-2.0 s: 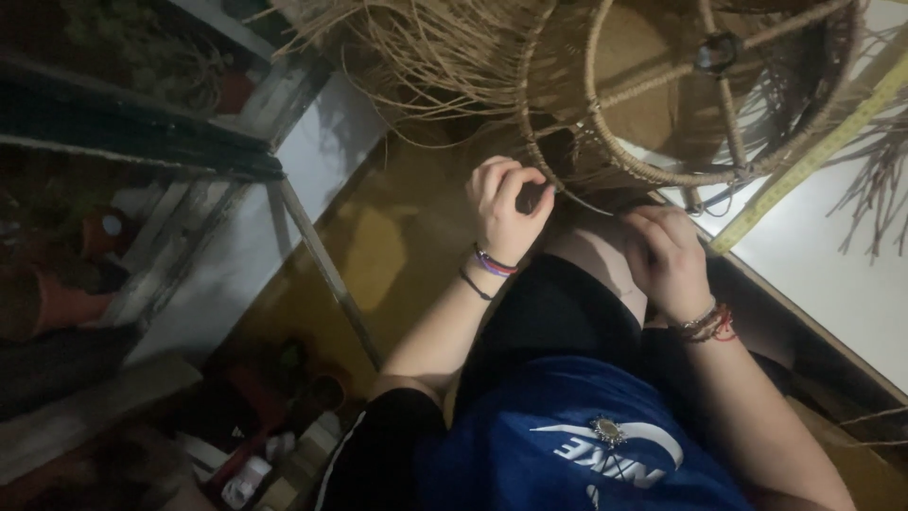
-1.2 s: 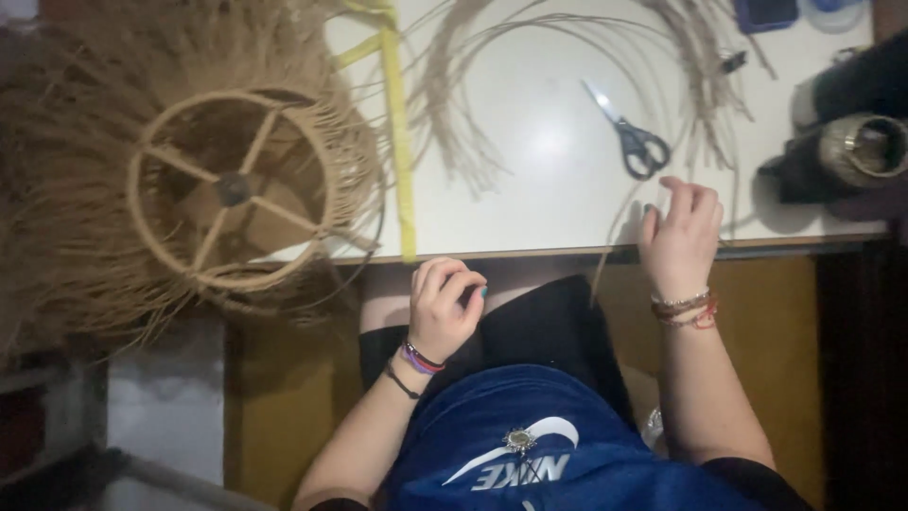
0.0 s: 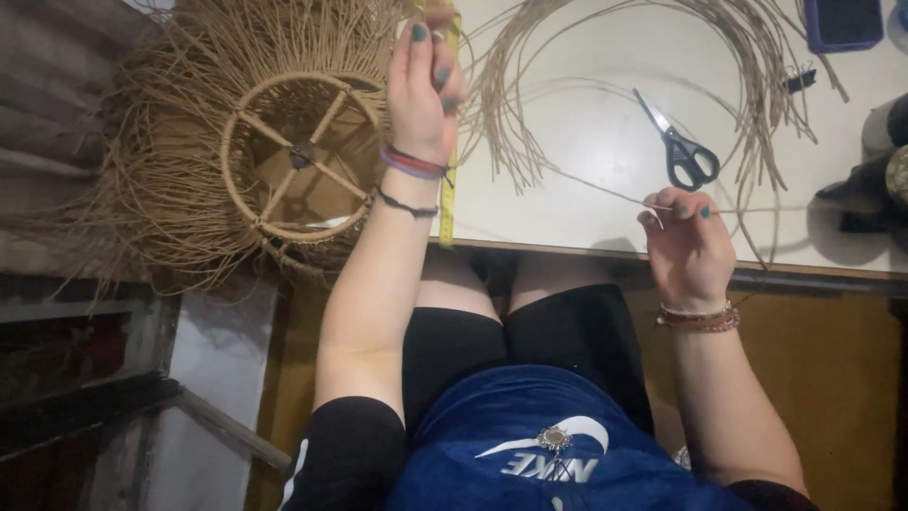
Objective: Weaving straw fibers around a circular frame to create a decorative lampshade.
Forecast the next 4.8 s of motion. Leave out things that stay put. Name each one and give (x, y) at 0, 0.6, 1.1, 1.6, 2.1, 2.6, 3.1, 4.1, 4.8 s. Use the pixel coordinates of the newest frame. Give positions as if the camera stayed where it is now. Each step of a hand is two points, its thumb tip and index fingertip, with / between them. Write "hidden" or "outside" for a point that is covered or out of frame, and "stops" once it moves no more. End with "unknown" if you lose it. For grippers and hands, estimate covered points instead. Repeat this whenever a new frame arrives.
thin tan straw strand: (582, 182) (532, 297) (466, 277) (466, 326) (472, 316) (499, 351) (463, 277) (452, 349) (359, 287)
left hand: (416, 30)/(451, 17) (511, 303)/(517, 310) (376, 232)/(413, 222) (423, 249)/(450, 223) (439, 247)/(480, 243) (334, 188)/(372, 181) (321, 192)/(349, 189) (447, 361)/(450, 363) (354, 292)/(369, 290)
right hand: (700, 207)/(684, 217) (537, 226)/(506, 223) (486, 296)/(468, 300) (482, 284)/(473, 293) (479, 294)/(476, 300) (548, 269)/(529, 268) (546, 327)/(551, 340) (445, 358)/(462, 354) (370, 331)/(362, 326)

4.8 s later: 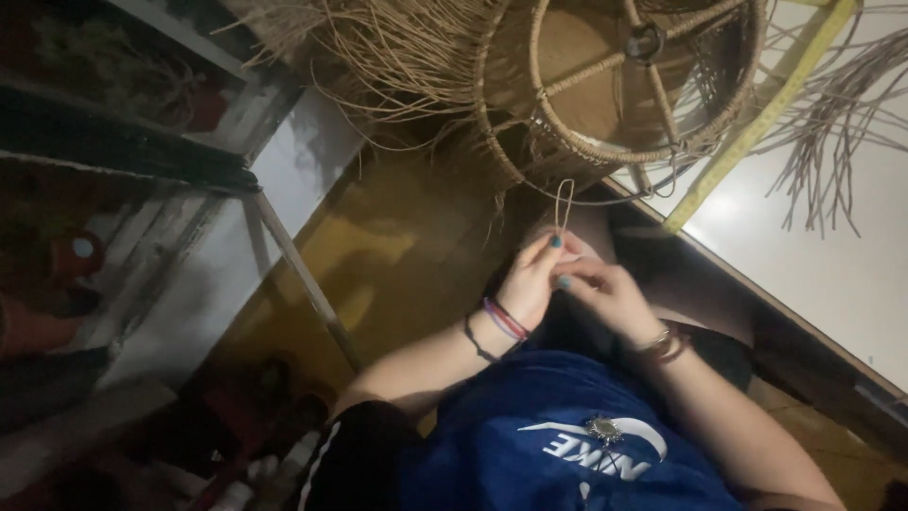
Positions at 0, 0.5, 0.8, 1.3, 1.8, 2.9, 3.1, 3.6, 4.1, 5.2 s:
thin tan straw strand: (562, 227) (579, 275) (572, 273) (563, 270) (587, 287) (541, 294) (527, 292) (523, 277) (523, 266) (513, 268)
left hand: (561, 232)/(577, 238) (557, 204)/(568, 179) (564, 220)/(569, 223) (578, 224)/(577, 223) (568, 218)/(566, 212) (549, 222)/(557, 224) (540, 229)/(548, 223) (531, 253)/(540, 246) (528, 252)/(541, 246) (514, 188)/(526, 190)
right hand: (553, 280)/(545, 269) (576, 269)/(573, 283) (579, 237)/(577, 252) (568, 230)/(571, 233) (583, 241)/(580, 207) (576, 214)/(578, 186) (570, 206)/(572, 197) (550, 217)/(567, 202) (557, 200)/(570, 199) (557, 206)/(561, 193)

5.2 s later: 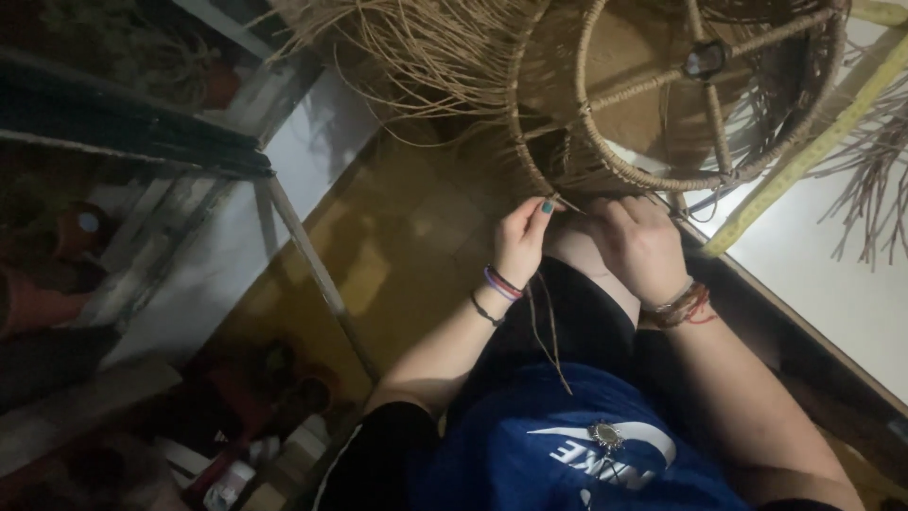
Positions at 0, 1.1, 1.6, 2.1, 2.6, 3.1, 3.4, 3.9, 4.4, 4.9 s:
thin tan straw strand: (541, 287) (510, 289) hidden hidden hidden hidden hidden hidden hidden hidden
thin tan straw strand: hidden hidden hidden outside outside (894, 351) (852, 392) (738, 425) (745, 359) (695, 431)
left hand: (548, 202)/(560, 204) (551, 195)/(551, 208) (560, 230)/(563, 217) (838, 371)/(850, 376) outside outside (769, 323)/(767, 357) (758, 361)/(765, 381) (775, 325)/(782, 358) (771, 314)/(814, 305)
right hand: (593, 224)/(599, 212) (565, 205)/(570, 202) (667, 282)/(665, 263) outside outside outside outside (882, 354)/(853, 333) (762, 364)/(756, 354) (758, 381)/(760, 375)

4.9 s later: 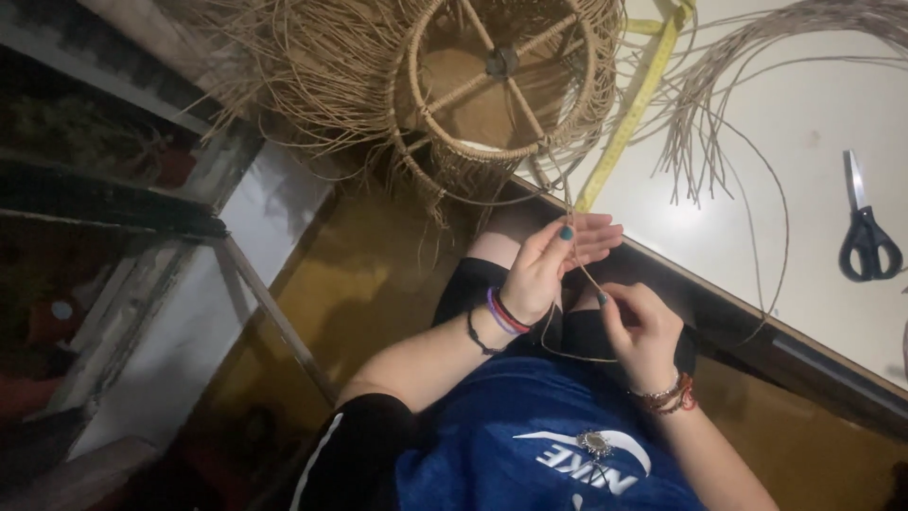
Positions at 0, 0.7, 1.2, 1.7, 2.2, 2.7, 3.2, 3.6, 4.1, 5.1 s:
thin tan straw strand: (565, 352) (590, 354) (583, 250) (581, 254) (573, 335) (540, 327) (482, 233) (497, 267) (496, 273) (509, 212)
left hand: (568, 227)/(603, 216) (534, 171)/(553, 182) (520, 141)/(531, 157) (511, 151)/(534, 165) (564, 299)/(573, 244) (525, 339)/(538, 348) (485, 224)/(503, 235) (469, 206)/(477, 187) (502, 230)/(505, 228) (492, 224)/(491, 215)
right hand: (598, 295)/(598, 290) (652, 291)/(636, 290) (639, 326)/(630, 338) (651, 321)/(649, 333) (609, 345)/(606, 347) (545, 311)/(562, 329) (480, 276)/(479, 268) (486, 270)/(495, 284) (493, 240)/(492, 247) (496, 220)/(495, 247)

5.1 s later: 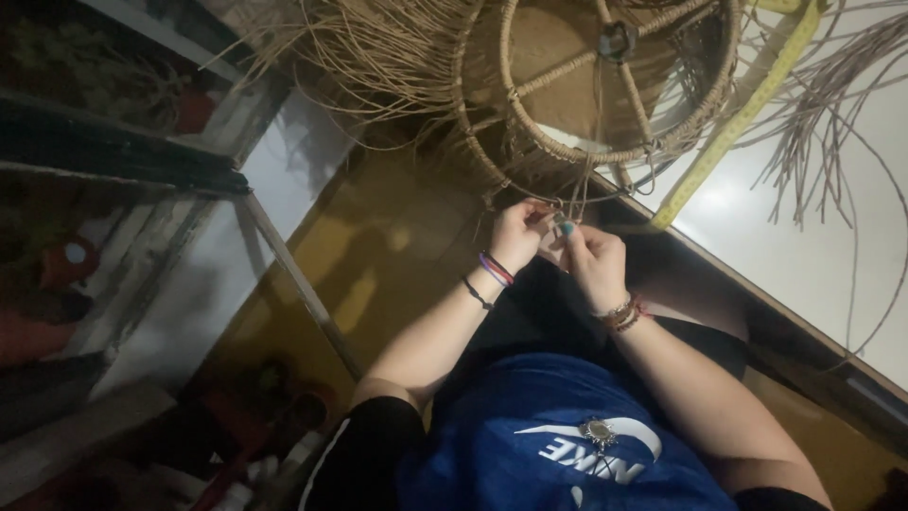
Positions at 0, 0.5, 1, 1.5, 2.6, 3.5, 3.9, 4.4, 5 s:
thin tan straw strand: (575, 210) (563, 263) (526, 293) (512, 268) (500, 276) (508, 268) (479, 272) hidden hidden
thin tan straw strand: (897, 192) (897, 192) (897, 192) (897, 192) (897, 192) (897, 192) (897, 192) (897, 192) (798, 298)
left hand: (553, 221)/(552, 210) (557, 216)/(555, 212) (534, 221)/(544, 228) (509, 255)/(524, 258) (521, 228)/(528, 218) (505, 189)/(512, 194) (493, 194)/(502, 204) (543, 223)/(552, 220) (844, 311)/(867, 274)
right hand: (566, 223)/(560, 253) (569, 324)/(575, 327) (553, 206)/(553, 191) (548, 202)/(557, 203) (542, 203)/(544, 193) (555, 203)/(518, 181) (558, 205)/(530, 182) (655, 228)/(646, 217) (853, 345)/(859, 317)

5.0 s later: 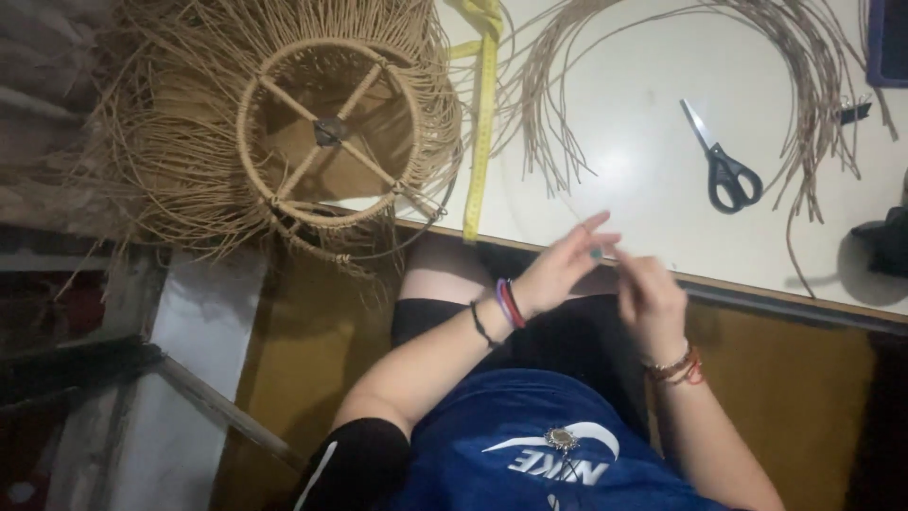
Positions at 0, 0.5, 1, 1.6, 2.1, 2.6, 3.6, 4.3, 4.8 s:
thin tan straw strand: (603, 248) (513, 309) (539, 401) (510, 404) (513, 455) (509, 475) (465, 318) (521, 319) (504, 301)
left hand: (599, 252)/(607, 216) (366, 233)/(396, 246) (469, 287)/(482, 302) (480, 308)/(489, 326) (496, 315)/(502, 304) (481, 299)/(494, 305) (360, 261)/(384, 267) (522, 318)/(523, 292) (482, 309)/(495, 311)
right hand: (632, 273)/(617, 251) (646, 314)/(642, 305) (506, 366)/(475, 357) (605, 258)/(559, 267) (494, 285)/(475, 283) (482, 314)/(477, 337) (571, 338)/(567, 344) (534, 315)/(526, 307) (548, 297)/(545, 266)

